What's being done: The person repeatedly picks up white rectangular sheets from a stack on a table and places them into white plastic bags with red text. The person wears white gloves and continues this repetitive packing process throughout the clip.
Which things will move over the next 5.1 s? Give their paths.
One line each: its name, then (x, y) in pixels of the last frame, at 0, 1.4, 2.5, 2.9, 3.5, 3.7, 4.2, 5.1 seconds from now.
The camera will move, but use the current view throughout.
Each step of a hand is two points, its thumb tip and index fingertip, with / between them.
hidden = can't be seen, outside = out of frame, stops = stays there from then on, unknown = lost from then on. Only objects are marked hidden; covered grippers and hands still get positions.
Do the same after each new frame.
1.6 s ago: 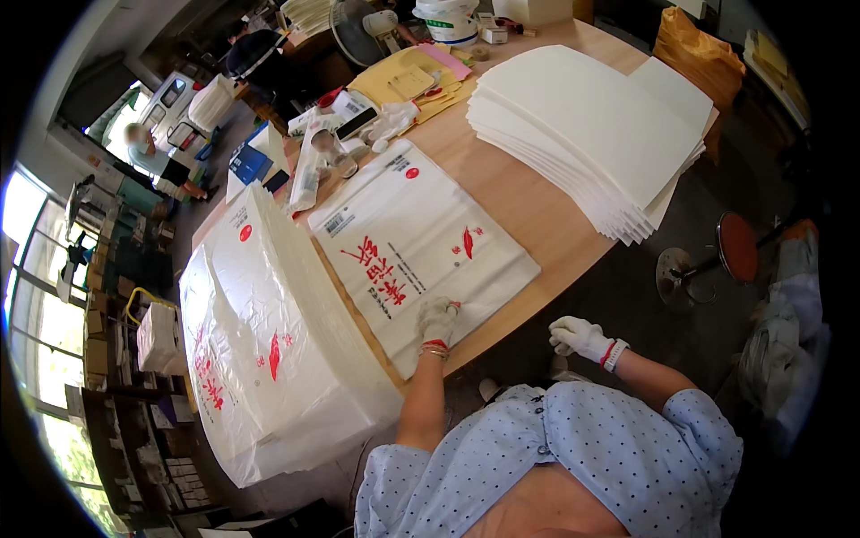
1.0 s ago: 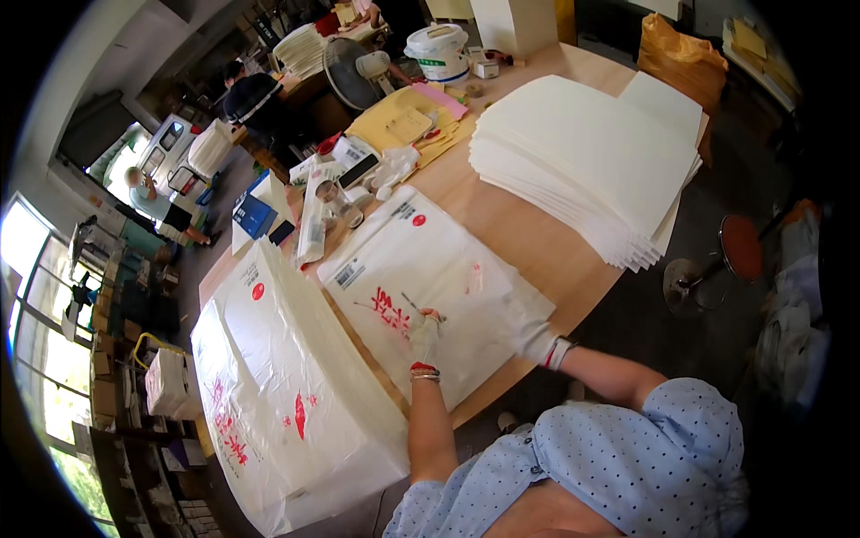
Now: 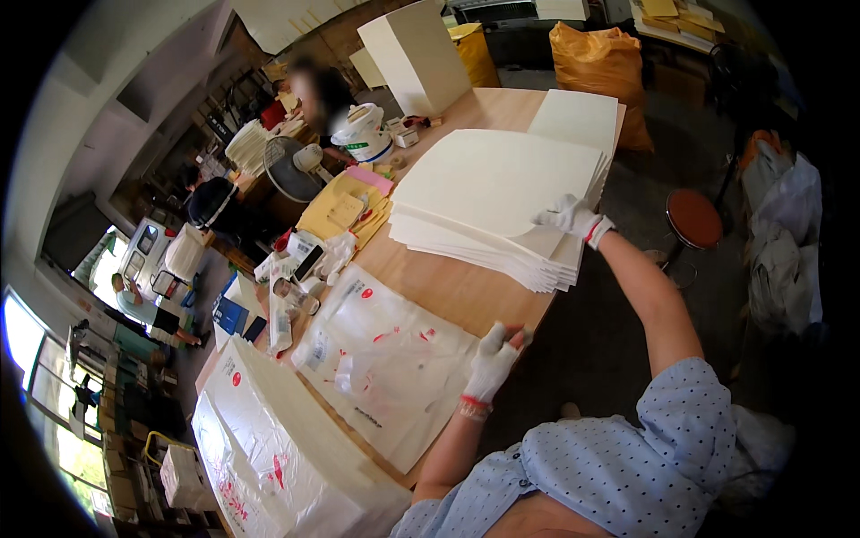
white plastic bag with red text: (383, 360) (362, 360) (419, 359) (453, 381) (403, 375) (274, 426) (256, 455) (256, 455)
white rectangular sheet bundle: (497, 182) (490, 360) (463, 396) (459, 385) (405, 378) (273, 427) hidden hidden
white plastic bag with red text: hidden hidden (305, 375) (305, 375) (305, 375) (305, 375) (305, 375) (348, 353)
left hand: (520, 336)/(521, 326) (402, 322)/(401, 308) (412, 448)/(408, 449) (477, 493)/(474, 491) (397, 485)/(401, 488) outside (427, 497)/(423, 494) (413, 393)/(417, 399)
right hand: (536, 229)/(539, 219) (507, 368)/(504, 361) (506, 338)/(510, 331) (579, 377)/(584, 379) (513, 382)/(502, 376) (395, 417)/(386, 420) (437, 454)/(436, 456) (433, 389)/(431, 396)

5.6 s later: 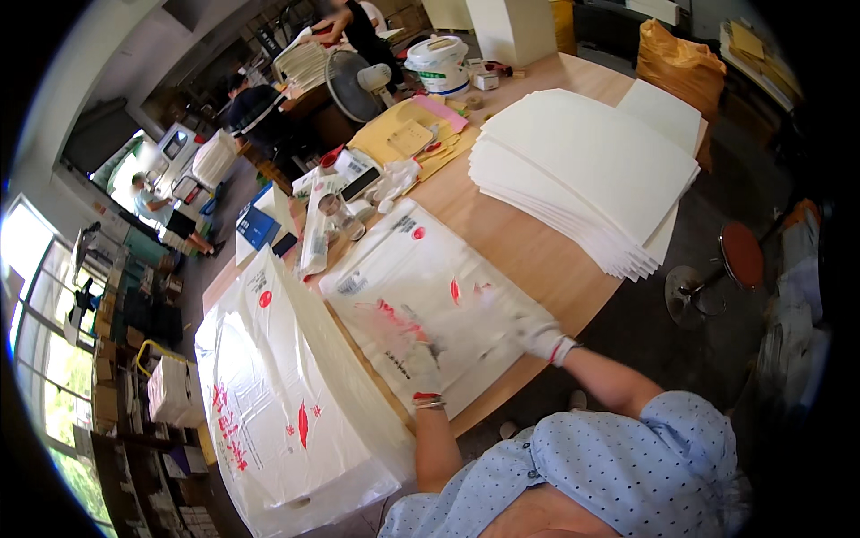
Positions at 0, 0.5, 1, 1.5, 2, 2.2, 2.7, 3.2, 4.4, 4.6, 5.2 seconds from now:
white plastic bag with red text: (427, 307) (452, 311) (452, 313) (452, 313) (440, 320) (439, 320) (424, 320) (451, 282) (493, 344) (483, 342) (256, 382)
white rectangular sheet bundle: (589, 159) (589, 159) (595, 151) (611, 281) (597, 262) (574, 256) (507, 317) (493, 347) (493, 347) (482, 342) (254, 379)
left hand: (426, 334)/(435, 337) (436, 306)/(411, 278) (565, 323)/(565, 307) (571, 345)/(567, 315) (457, 347)/(434, 331) (443, 301)/(439, 274) (553, 316)/(544, 287) (412, 371)/(400, 369) (491, 459)/(483, 450) (472, 445)/(473, 445) outside/(217, 534)
right hand: (510, 336)/(510, 328) (499, 355)/(492, 348) (631, 208)/(627, 191) (681, 269)/(671, 264) (630, 333)/(629, 324) (646, 345)/(639, 342) (540, 323)/(531, 300) (532, 276)/(527, 258) (606, 363)/(605, 363) (617, 370)/(619, 366) (392, 429)/(392, 437)

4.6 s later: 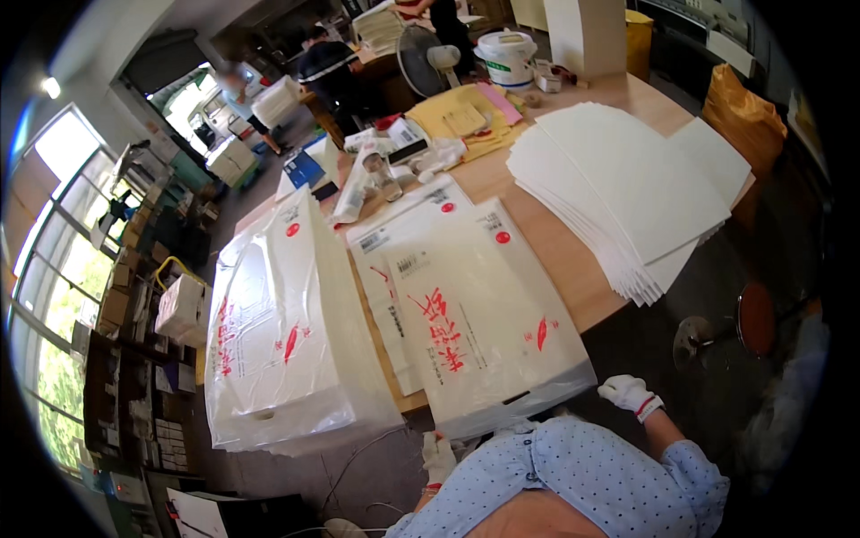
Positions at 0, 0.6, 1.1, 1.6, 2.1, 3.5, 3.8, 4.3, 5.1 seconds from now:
white plastic bag with red text: (484, 320) (265, 290) (270, 316) stops
white rectangular sheet bundle: (484, 320) (262, 288) hidden hidden hidden hidden hidden hidden hidden
white plastic bag with red text: (396, 235) (396, 235) (396, 235) (442, 274) (439, 267) (445, 281) (445, 281) (438, 278) (450, 246)
white rectangular sheet bundle: (629, 178) (629, 178) (629, 178) (629, 178) (629, 178) (624, 298) (613, 263) (551, 286) (492, 333)
left hand: (441, 413)/(443, 413) (181, 428)/(178, 417) (453, 400)/(450, 393) (474, 339)/(465, 341) (455, 297)/(452, 304) (563, 348)/(569, 316) (574, 375)/(581, 340) (440, 243)/(446, 236) (435, 310)/(428, 294)
right hand: (602, 391)/(605, 389) (368, 363)/(367, 372) (499, 396)/(496, 391) (513, 380)/(510, 380) (470, 313)/(466, 314) (684, 312)/(675, 309) (602, 330)/(606, 316) (593, 366)/(590, 363) (536, 263)/(543, 249)

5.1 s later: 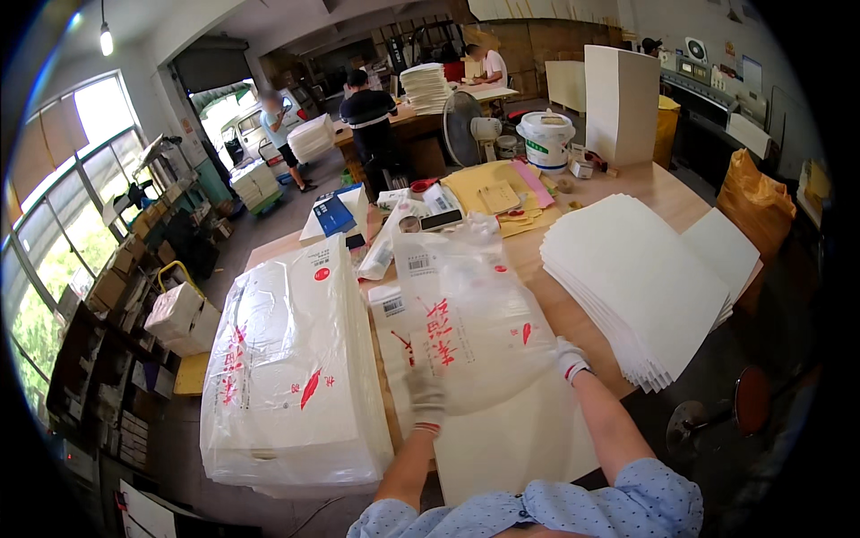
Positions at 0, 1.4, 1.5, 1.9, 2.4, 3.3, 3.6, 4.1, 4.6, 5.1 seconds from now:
white plastic bag with red text: (477, 323) (402, 364) (331, 345) (298, 357) stops
white rectangular sheet bundle: (504, 410) (405, 367) (338, 350) hidden hidden hidden hidden hidden hidden hidden
white plastic bag with red text: (392, 336) (392, 336) (392, 336) (392, 336) (466, 353) (480, 344) (480, 351) (480, 351) (480, 351) (472, 341)
white rectangular sheet bundle: (642, 276) (642, 276) (642, 276) (642, 276) (642, 276) (642, 276) (642, 276) (639, 356) (619, 368) (544, 412)
left hand: (455, 382)/(451, 366) (314, 475)/(310, 464) (221, 456)/(217, 446) (296, 474)/(303, 467) (486, 407)/(482, 408) (466, 329)/(459, 308) (465, 360)/(456, 339) (584, 408)/(590, 393) (534, 397)/(523, 374) (502, 321)/(511, 314)
right hand: (557, 348)/(564, 335) (515, 421)/(502, 412) (456, 417)/(443, 411) (431, 471)/(426, 474) (547, 455)/(545, 455) (513, 402)/(508, 394) (675, 382)/(688, 350) (673, 403)/(669, 400) (620, 421)/(623, 413) (589, 446)/(589, 442)

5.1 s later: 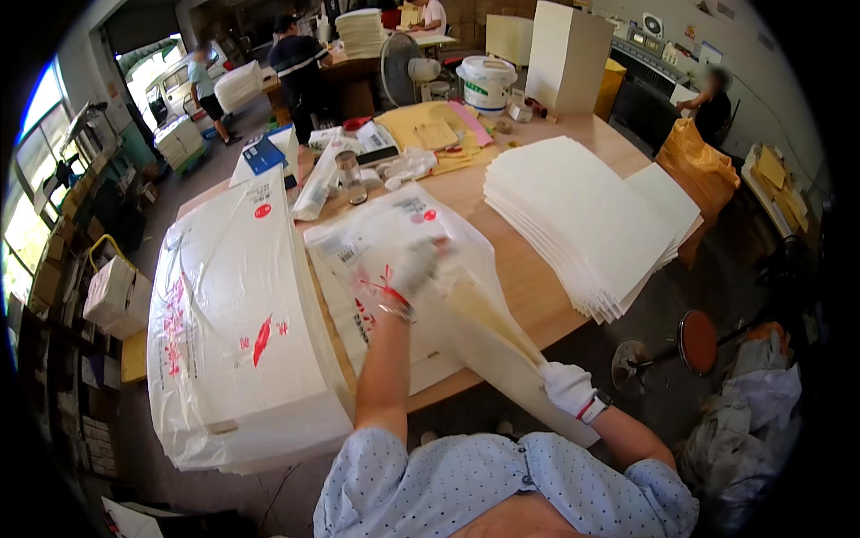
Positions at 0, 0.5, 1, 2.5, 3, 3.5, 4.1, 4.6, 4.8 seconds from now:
white plastic bag with red text: (410, 276) (432, 271) (432, 291) (239, 309) (226, 315) stops
white rectangular sheet bundle: (497, 343) (465, 353) (448, 358) (238, 306) hidden hidden hidden hidden hidden
white plastic bag with red text: hidden (345, 287) (345, 287) (345, 287) (411, 294) (408, 286) (423, 289) stops
white rectangular sheet bundle: (585, 215) (585, 215) (585, 215) (585, 215) (585, 215) (585, 215) (585, 215) (643, 198) (678, 251)
left hand: (442, 250)/(450, 243) (458, 322)/(458, 305) (376, 379)/(370, 372) (170, 445)/(164, 434) (438, 351)/(429, 347) (418, 323)/(414, 332) (407, 256)/(394, 236) (527, 320)/(531, 307) (551, 323)/(557, 318)
right hand: (548, 374)/(546, 371) (509, 282)/(519, 267) (521, 317)/(525, 313) (322, 419)/(316, 412) (516, 386)/(512, 386) (444, 342)/(445, 341) (449, 338)/(446, 325) (618, 274)/(619, 263) (613, 306)/(612, 297)

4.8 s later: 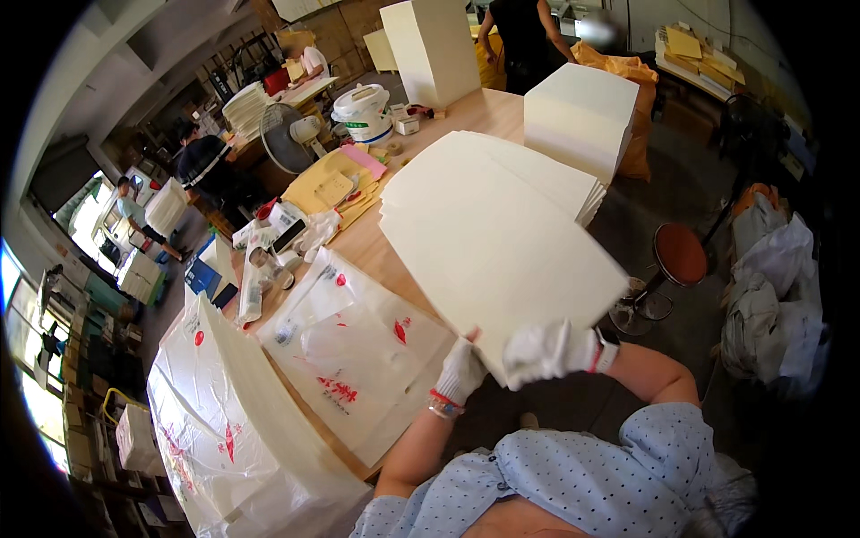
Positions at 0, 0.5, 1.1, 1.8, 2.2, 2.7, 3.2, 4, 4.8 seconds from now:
white plastic bag with red text: (356, 352) (356, 352) (345, 348) (359, 310) (389, 341) (416, 361) (371, 372) (211, 419) (211, 419)
white rectangular sheet bundle: (500, 262) (500, 292) (449, 362) (433, 371) (432, 385) (419, 364) (374, 369) hidden hidden
white plastic bag with red text: hidden hidden hidden (301, 362) (301, 362) (301, 362) (301, 362) (301, 362) (357, 347)
left hand: (478, 338)/(488, 328) (486, 392)/(466, 360) (323, 319)/(332, 306) (350, 383)/(339, 376) (374, 440)/(370, 441) (424, 480)/(419, 477) (328, 471)/(332, 475) (408, 443)/(403, 438) (349, 370)/(349, 366)
right hand: (540, 293)/(538, 284) (503, 356)/(502, 345) (496, 379)/(494, 375) (440, 300)/(441, 289) (482, 337)/(493, 337) (528, 371)/(536, 370) (472, 379)/(463, 373) (458, 426)/(458, 428) (409, 367)/(405, 355)

